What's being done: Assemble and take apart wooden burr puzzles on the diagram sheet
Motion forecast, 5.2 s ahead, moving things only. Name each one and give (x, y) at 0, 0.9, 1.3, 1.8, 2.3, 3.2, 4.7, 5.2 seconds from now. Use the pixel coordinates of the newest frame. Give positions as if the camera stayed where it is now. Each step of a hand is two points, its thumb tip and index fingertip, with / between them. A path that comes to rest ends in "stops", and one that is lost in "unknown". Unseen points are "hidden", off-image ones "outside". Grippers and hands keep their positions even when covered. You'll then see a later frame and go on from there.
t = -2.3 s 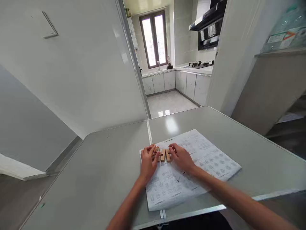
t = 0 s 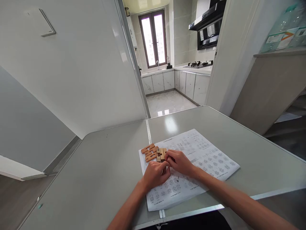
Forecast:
left hand: (167, 169)/(169, 170) (167, 169)/(168, 171) (167, 169)/(169, 171) (167, 169)/(168, 171) (163, 164)/(166, 165) (155, 152)/(151, 145) (157, 154)/(151, 146) (157, 154)/(151, 145)

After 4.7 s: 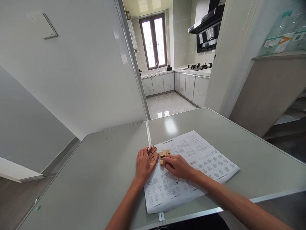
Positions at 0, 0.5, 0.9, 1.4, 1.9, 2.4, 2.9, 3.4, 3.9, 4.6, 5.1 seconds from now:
brown slotted wooden puzzle slat: (150, 149) (151, 149) (151, 149) (151, 150) (151, 152) (153, 152) (153, 152) (156, 152) (158, 157) (165, 159) (171, 156)
brown slotted wooden puzzle slat: (153, 151) (153, 151) (153, 151) (154, 150) (153, 153) (154, 154) (155, 153) (155, 154) (156, 155) (158, 157) (156, 155)
brown slotted wooden puzzle slat: (153, 157) (154, 156) (154, 154) (155, 154) (155, 156) (155, 156) (155, 156) (152, 154) (153, 158) (156, 163) (154, 162)
left hand: (156, 156)/(150, 148) (157, 155)/(151, 147) (152, 153)/(152, 148) (156, 154)/(150, 149) (156, 154)/(151, 154) (157, 154)/(152, 155) (156, 154)/(151, 154) (155, 151)/(153, 154) (162, 155)/(162, 160) (158, 152)/(165, 159) (155, 150)/(158, 160)
right hand: (166, 162)/(166, 168) (166, 163)/(166, 168) (167, 163)/(166, 168) (166, 163)/(166, 168) (167, 163)/(166, 168) (166, 163)/(166, 168) (167, 163)/(166, 168) (168, 161)/(167, 167) (164, 155)/(165, 159) (168, 149)/(173, 156) (169, 146)/(174, 154)

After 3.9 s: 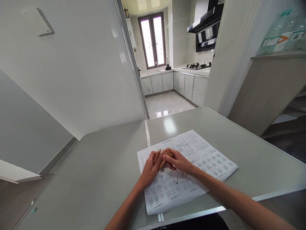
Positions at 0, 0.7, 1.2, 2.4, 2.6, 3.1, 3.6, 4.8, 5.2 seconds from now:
brown slotted wooden puzzle slat: (157, 157) (164, 159) (170, 156) (168, 156) (168, 156) (169, 157) (170, 157) (168, 146) (168, 147)
brown slotted wooden puzzle slat: (153, 158) (155, 163) (153, 162) (153, 159) (153, 159) (155, 161) (156, 160) (157, 151) (156, 152)
left hand: (161, 155)/(161, 160) (157, 152)/(164, 159) (155, 150)/(157, 160) (155, 150)/(157, 157) (154, 149)/(157, 158) (157, 152)/(160, 157) (166, 159)/(164, 152) (154, 150)/(162, 159) (153, 149)/(160, 152)
right hand: (164, 155)/(164, 159) (167, 149)/(172, 156) (169, 146)/(173, 154) (169, 146)/(173, 153) (168, 147)/(173, 154) (168, 147)/(172, 155) (166, 151)/(168, 157) (169, 145)/(169, 147) (169, 145)/(171, 151)

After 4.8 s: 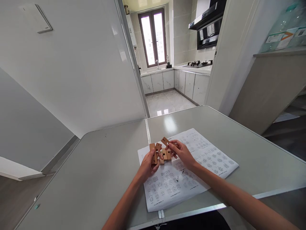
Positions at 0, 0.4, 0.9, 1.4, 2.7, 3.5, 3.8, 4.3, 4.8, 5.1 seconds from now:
brown slotted wooden puzzle slat: (168, 144) (168, 145) (167, 147) (166, 151) (169, 148) (173, 146) (174, 145) (176, 143) (173, 146) (169, 151)
brown slotted wooden puzzle slat: (153, 154) (153, 154) (154, 154) (155, 154) (157, 154) (164, 155) (164, 154) (163, 144) (161, 151) (159, 150)
brown slotted wooden puzzle slat: (157, 149) (156, 150) (157, 150) (158, 149) (159, 148) (158, 154) (157, 156) (155, 154) (155, 152) (151, 152)
left hand: (155, 148)/(162, 157) (153, 147)/(160, 150) (153, 147)/(159, 158) (153, 147)/(161, 156) (157, 149)/(163, 152) (161, 152)/(166, 156) (157, 149)/(164, 154) (154, 148)/(160, 155) (156, 149)/(160, 157) (158, 150)/(160, 152)
right hand: (169, 144)/(169, 145) (169, 144)/(171, 149) (167, 145)/(167, 152) (166, 147)/(165, 153) (169, 144)/(169, 150) (167, 147)/(171, 151) (168, 145)/(172, 151) (171, 141)/(170, 144) (167, 145)/(168, 151) (169, 143)/(166, 148)

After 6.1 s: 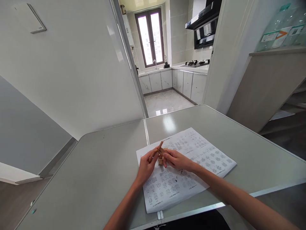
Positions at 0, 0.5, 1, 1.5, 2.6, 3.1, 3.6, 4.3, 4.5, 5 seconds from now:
brown slotted wooden puzzle slat: (164, 151) (164, 153) (158, 148) (159, 149) (157, 148) (154, 147) (148, 146) (144, 145) (139, 144) (155, 148)
brown slotted wooden puzzle slat: (158, 149) (158, 150) (151, 147) (154, 148) (161, 149) (159, 149) (150, 147) (147, 147) (142, 145) (160, 150)
brown slotted wooden puzzle slat: (152, 156) (152, 157) (145, 151) (146, 152) (148, 155) (146, 153) (139, 151) (135, 152) (132, 152) (144, 152)
bunch of pale notched wooden blocks: (162, 160) (162, 160) (162, 160) (162, 160) (162, 160) (162, 160) (162, 160) (158, 156) (150, 154) (147, 154)
left hand: (160, 154)/(161, 148) (159, 153)/(162, 150) (150, 148)/(153, 152) (152, 149)/(153, 157) (159, 151)/(158, 163) (155, 150)/(153, 159) (147, 146)/(147, 152) (144, 146)/(145, 152) (140, 145)/(141, 152) (156, 151)/(157, 153)
right hand: (162, 152)/(163, 160) (161, 156)/(162, 162) (162, 151)/(162, 160) (163, 152)/(164, 161) (162, 153)/(161, 162) (161, 154)/(160, 161) (169, 141)/(172, 153) (161, 163)/(164, 160) (161, 167)/(157, 163) (163, 151)/(162, 152)

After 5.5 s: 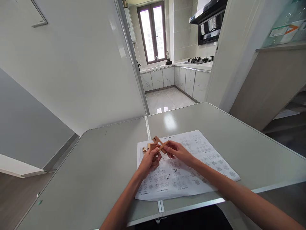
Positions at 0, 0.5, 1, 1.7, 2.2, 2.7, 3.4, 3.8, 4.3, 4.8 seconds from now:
brown slotted wooden puzzle slat: (160, 144) (163, 140) (163, 142) (159, 147) (159, 148) (160, 144) (160, 147) (162, 149) (160, 148) (157, 151)
brown slotted wooden puzzle slat: (163, 146) (165, 143) (165, 145) (165, 149) (165, 150) (163, 149) (163, 151) (164, 153) (157, 153) (157, 154)
brown slotted wooden puzzle slat: (153, 149) (152, 149) (154, 147) (157, 150) (157, 150) (158, 150) (158, 152) (160, 153) (162, 154) (159, 154)
left hand: (158, 147)/(162, 148) (151, 142)/(157, 145) (153, 144)/(157, 147) (155, 146)/(155, 150) (154, 147)/(156, 149) (159, 150)/(158, 142) (164, 155)/(158, 142) (165, 157)/(159, 143) (168, 157)/(162, 143) (163, 157)/(156, 140)
right hand: (164, 147)/(162, 149) (168, 142)/(164, 143) (167, 146)/(164, 145) (165, 152)/(163, 152) (165, 151)/(163, 153) (163, 153)/(161, 147) (163, 154)/(161, 145) (162, 157)/(159, 147) (161, 161)/(156, 145) (159, 163)/(159, 138)

